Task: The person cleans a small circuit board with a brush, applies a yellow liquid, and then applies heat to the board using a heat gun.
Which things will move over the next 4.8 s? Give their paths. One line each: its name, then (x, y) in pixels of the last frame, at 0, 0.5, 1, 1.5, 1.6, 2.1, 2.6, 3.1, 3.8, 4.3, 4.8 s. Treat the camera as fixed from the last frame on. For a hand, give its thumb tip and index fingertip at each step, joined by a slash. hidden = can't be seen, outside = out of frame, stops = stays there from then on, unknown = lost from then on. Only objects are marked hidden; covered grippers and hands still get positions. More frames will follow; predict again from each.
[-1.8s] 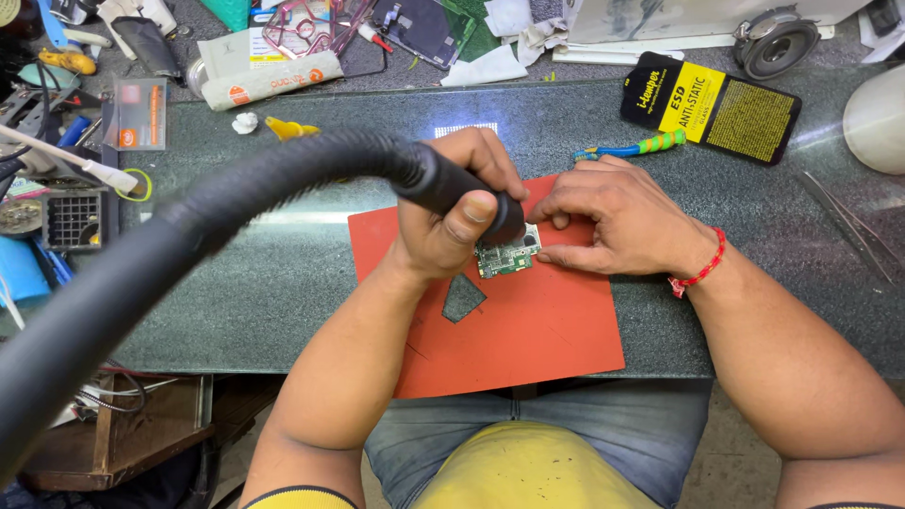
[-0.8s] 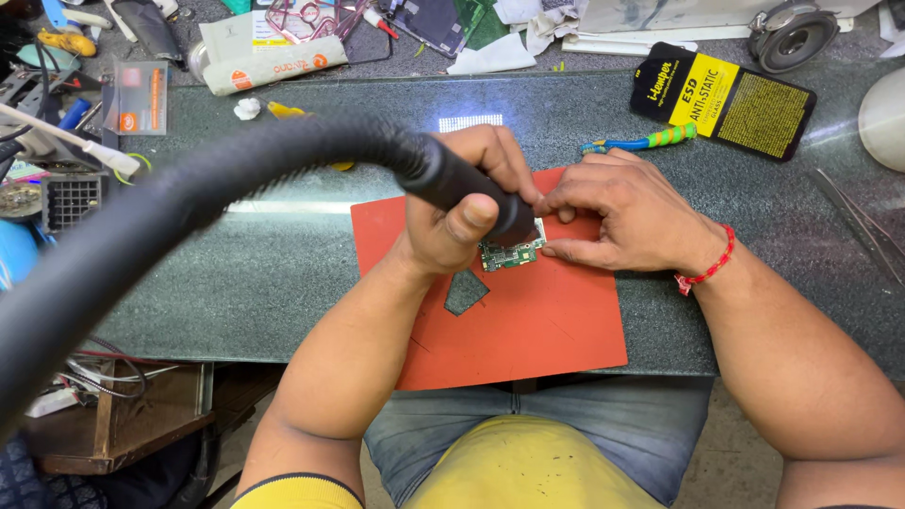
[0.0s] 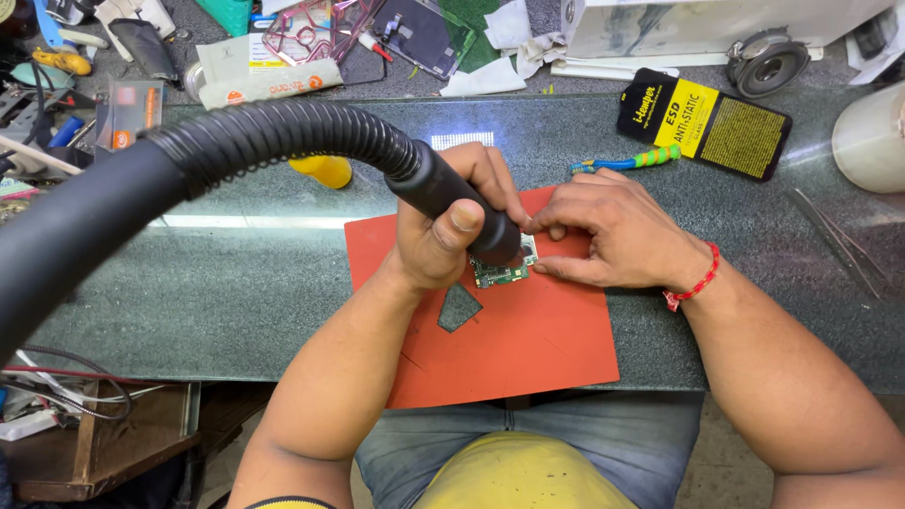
left hand: (471, 217)/(492, 213) (478, 210)/(490, 208) (474, 216)/(489, 206) (457, 214)/(489, 204) (460, 203)/(482, 202) (466, 208)/(487, 201) (457, 208)/(485, 210) (474, 214)/(491, 212) (452, 201)/(484, 205) (457, 197)/(477, 205) (485, 211)/(490, 213)

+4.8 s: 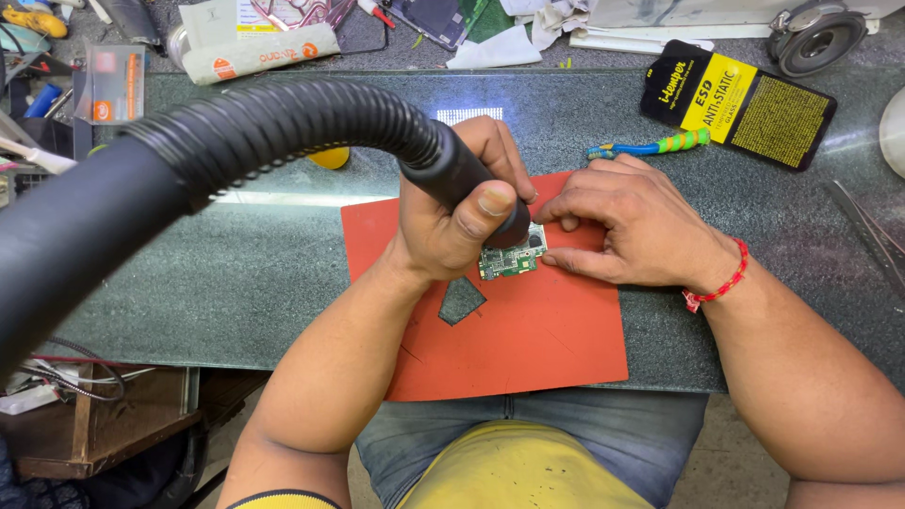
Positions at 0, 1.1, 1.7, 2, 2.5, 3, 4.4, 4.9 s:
left hand: (506, 198)/(508, 196) (500, 223)/(502, 206) (494, 220)/(510, 207) (487, 206)/(501, 199) (476, 205)/(502, 199) (484, 212)/(503, 206) (497, 209)/(509, 203) (485, 194)/(503, 187)

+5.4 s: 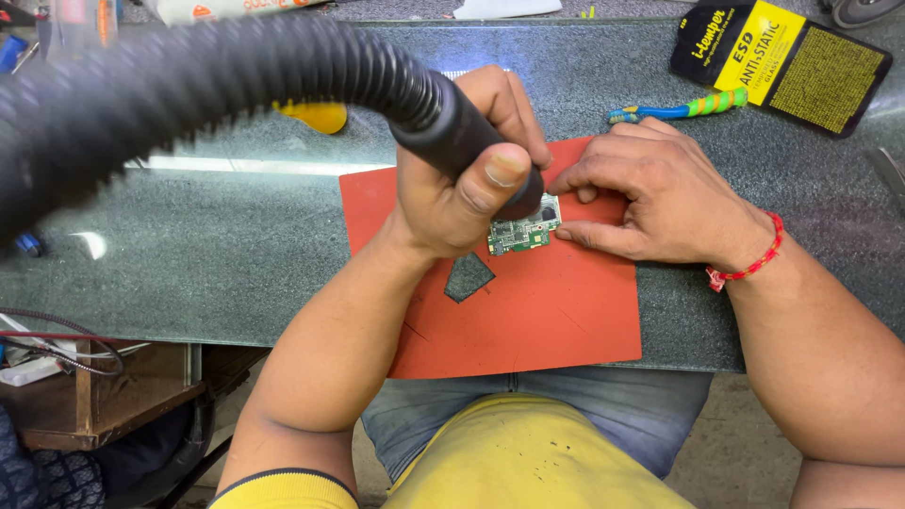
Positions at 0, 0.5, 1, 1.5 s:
black heat gun with ribbed hose: (464, 146) (464, 141) (478, 146) (463, 283)
left hand: (512, 164)/(518, 158) (513, 158)/(520, 157) (530, 170)/(526, 163) (454, 290)/(473, 230)
right hand: (568, 236)/(561, 196) (566, 235)/(561, 193) (570, 233)/(565, 191) (563, 209)/(574, 167)

